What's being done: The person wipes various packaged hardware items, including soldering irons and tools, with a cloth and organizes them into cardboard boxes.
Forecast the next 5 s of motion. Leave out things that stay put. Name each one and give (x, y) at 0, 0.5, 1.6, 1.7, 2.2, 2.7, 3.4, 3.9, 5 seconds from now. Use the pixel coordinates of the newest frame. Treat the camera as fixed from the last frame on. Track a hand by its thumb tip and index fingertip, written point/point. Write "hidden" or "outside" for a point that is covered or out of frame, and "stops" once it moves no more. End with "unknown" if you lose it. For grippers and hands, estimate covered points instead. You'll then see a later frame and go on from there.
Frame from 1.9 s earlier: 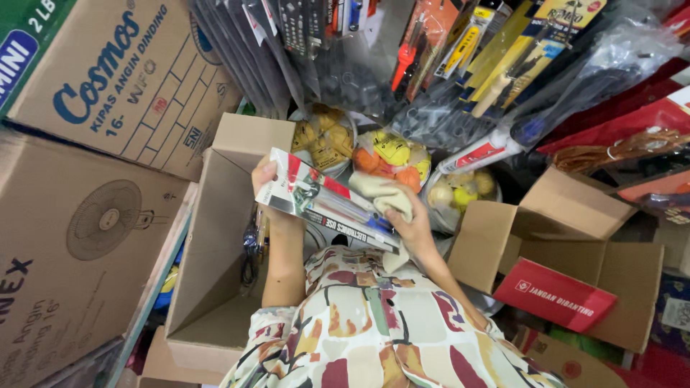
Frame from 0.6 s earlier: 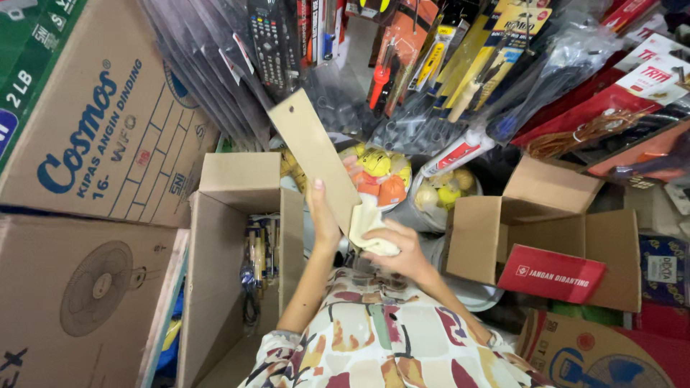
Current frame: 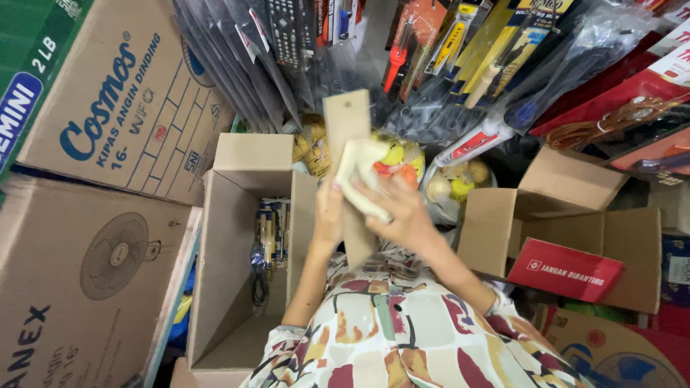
carded desoldering pump pack: (353, 178) (314, 162) (371, 175) (389, 171) (382, 172) (374, 158) (393, 85) (385, 29) outside
pale yellow cloth: (361, 178) (400, 224) (425, 211) (429, 209) (418, 217) (431, 181) (428, 116) (420, 72) (385, 40)
left hand: (336, 181)/(346, 164) (297, 173)/(343, 165) (382, 186)/(383, 185) (382, 193)/(393, 175) (392, 193)/(411, 168) (392, 169)/(370, 164) (383, 103)/(381, 97) (372, 40)/(374, 43) outside
right hand: (369, 218)/(357, 182) (415, 237)/(399, 223) (413, 215)/(408, 202) (416, 210)/(412, 202) (405, 209)/(403, 213) (434, 178)/(424, 171) (412, 114)/(410, 119) (406, 65)/(407, 77) (372, 20)/(375, 19)

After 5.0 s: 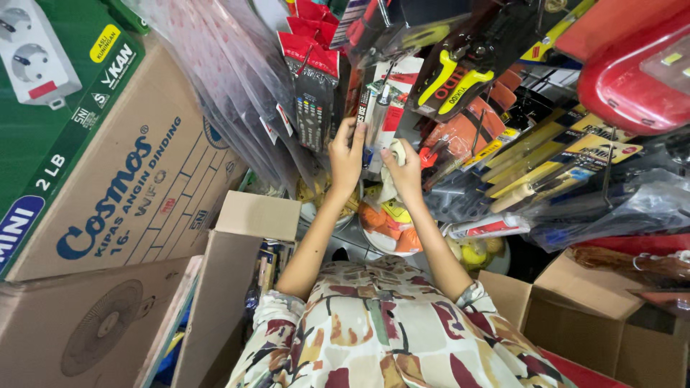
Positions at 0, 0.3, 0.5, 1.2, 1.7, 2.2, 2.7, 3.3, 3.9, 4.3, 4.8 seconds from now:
carded desoldering pump pack: (386, 116) (384, 112) (371, 114) (371, 114) hidden hidden hidden hidden hidden hidden hidden
pale yellow cloth: (392, 167) (381, 187) (375, 217) (382, 278) (397, 370) outside outside outside outside outside outside
blue soldering iron in clear bag: (254, 293) (254, 293) (254, 293) (254, 293) (254, 293) (254, 293) (254, 293) (254, 293) (254, 293) (243, 353) (244, 357)
left hand: (362, 125)/(362, 125) (360, 130)/(360, 131) (353, 140)/(353, 141) (360, 242)/(364, 236) (373, 351)/(377, 343) outside outside (262, 382)/(259, 378) (253, 353)/(250, 333) (246, 346)/(247, 343) (240, 361)/(242, 356)
right hand: (382, 151)/(385, 147) (377, 179)/(377, 176) (369, 207)/(368, 204) (378, 264)/(376, 259) (391, 351)/(387, 347) outside/(355, 386) outside outside outside outside outside

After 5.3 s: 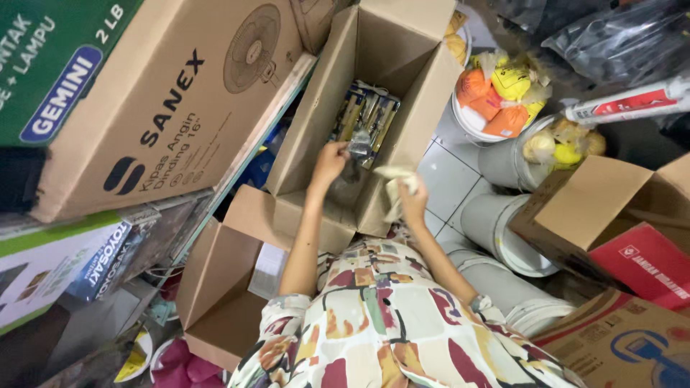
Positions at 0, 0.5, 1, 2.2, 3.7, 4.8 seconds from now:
pale yellow cloth: (397, 186) (427, 160) (434, 215) (522, 200) (634, 255) (590, 253)
blue soldering iron in clear bag: (354, 160) (400, 198) (433, 208) (488, 242) (625, 303) (607, 282)
left hand: (347, 150)/(350, 140) (388, 180)/(402, 164) (418, 221)/(419, 193) (460, 260)/(464, 259) (596, 286)/(585, 254) (572, 248)/(575, 241)
right hand: (400, 178)/(402, 172) (393, 210)/(432, 163) (442, 185)/(447, 172) (521, 199)/(521, 187) (630, 245)/(634, 241) (565, 272)/(594, 259)

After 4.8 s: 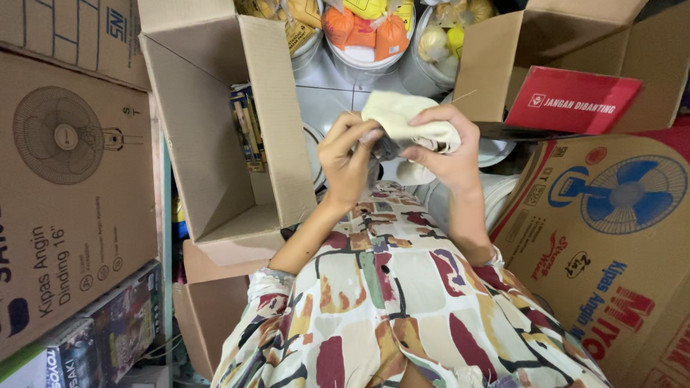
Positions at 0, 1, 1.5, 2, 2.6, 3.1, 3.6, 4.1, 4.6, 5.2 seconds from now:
pale yellow cloth: (410, 122) (432, 145) (425, 141) (427, 133) (451, 139) (461, 136) (442, 118) (450, 114) (401, 117) (466, 85)
blue soldering iron in clear bag: (383, 151) (393, 168) (392, 173) (354, 113) (383, 143) (412, 133) (398, 145) (389, 136) (381, 139) (407, 138)
left hand: (381, 129)/(378, 122) (384, 141)/(389, 131) (387, 140)/(388, 131) (287, 37)/(305, 25) (315, 120)/(322, 105) (406, 148)/(401, 131) (396, 146)/(382, 146) (393, 159)/(376, 160) (383, 136)/(357, 127) (400, 146)/(393, 137)
right hand: (401, 153)/(417, 124) (413, 159)/(429, 123) (411, 154)/(433, 128) (448, 134)/(430, 99) (437, 148)/(442, 140) (431, 134)/(441, 105) (410, 147)/(420, 144) (413, 147)/(433, 125) (408, 138)/(410, 131) (423, 147)/(442, 111)

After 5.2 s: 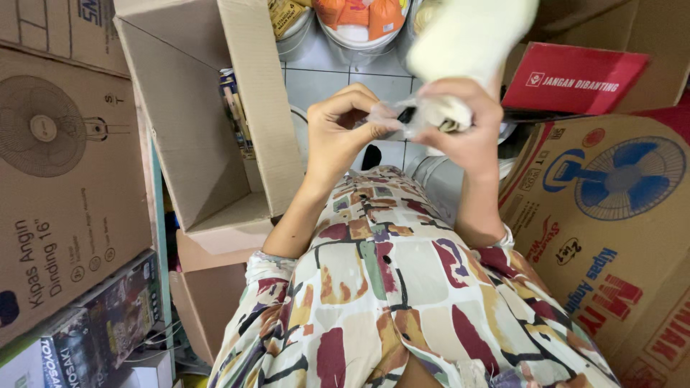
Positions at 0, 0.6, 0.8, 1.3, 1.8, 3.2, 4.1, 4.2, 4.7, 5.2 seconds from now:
pale yellow cloth: (464, 59) (438, 92) (445, 85) (444, 71) (450, 81) (478, 80) (438, 88) (431, 94) (442, 86) (443, 83)
blue soldering iron in clear bag: (401, 119) (398, 126) (391, 126) (388, 124) (398, 128) (436, 142) (421, 154) (416, 154) (412, 136) (425, 128)
left hand: (394, 127)/(386, 118) (380, 110)/(387, 113) (376, 109)/(383, 112) (371, 106)/(378, 105) (372, 118)/(379, 113) (418, 143)/(410, 116) (413, 134)/(407, 96) (416, 133)/(395, 85) (389, 118)/(370, 102) (399, 126)/(380, 80)
right hand: (418, 128)/(438, 89) (444, 92)/(448, 91) (445, 86)/(453, 80) (432, 109)/(437, 107) (452, 118)/(452, 110) (477, 127)/(488, 111) (426, 143)/(451, 103) (430, 124)/(446, 104) (515, 88)/(459, 74) (466, 114)/(460, 126)

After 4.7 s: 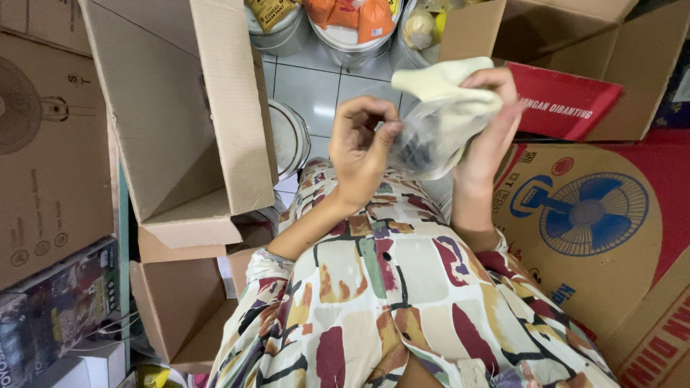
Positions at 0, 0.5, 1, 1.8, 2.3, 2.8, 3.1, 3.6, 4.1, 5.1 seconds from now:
pale yellow cloth: (453, 97) (444, 95) (462, 95) (473, 93) outside outside outside outside outside outside
blue soldering iron in clear bag: (420, 142) (428, 137) (434, 146) (426, 141) outside outside outside outside outside outside
left hand: (399, 123)/(382, 106) (411, 131)/(393, 86) (417, 123)/(415, 113) (402, 114)/(399, 113) outside outside outside outside outside outside
right hand: (525, 104)/(468, 87) (466, 127)/(457, 138) (454, 131)/(460, 117) (461, 126)/(476, 119) (385, 52)/(394, 27) outside outside outside outside outside

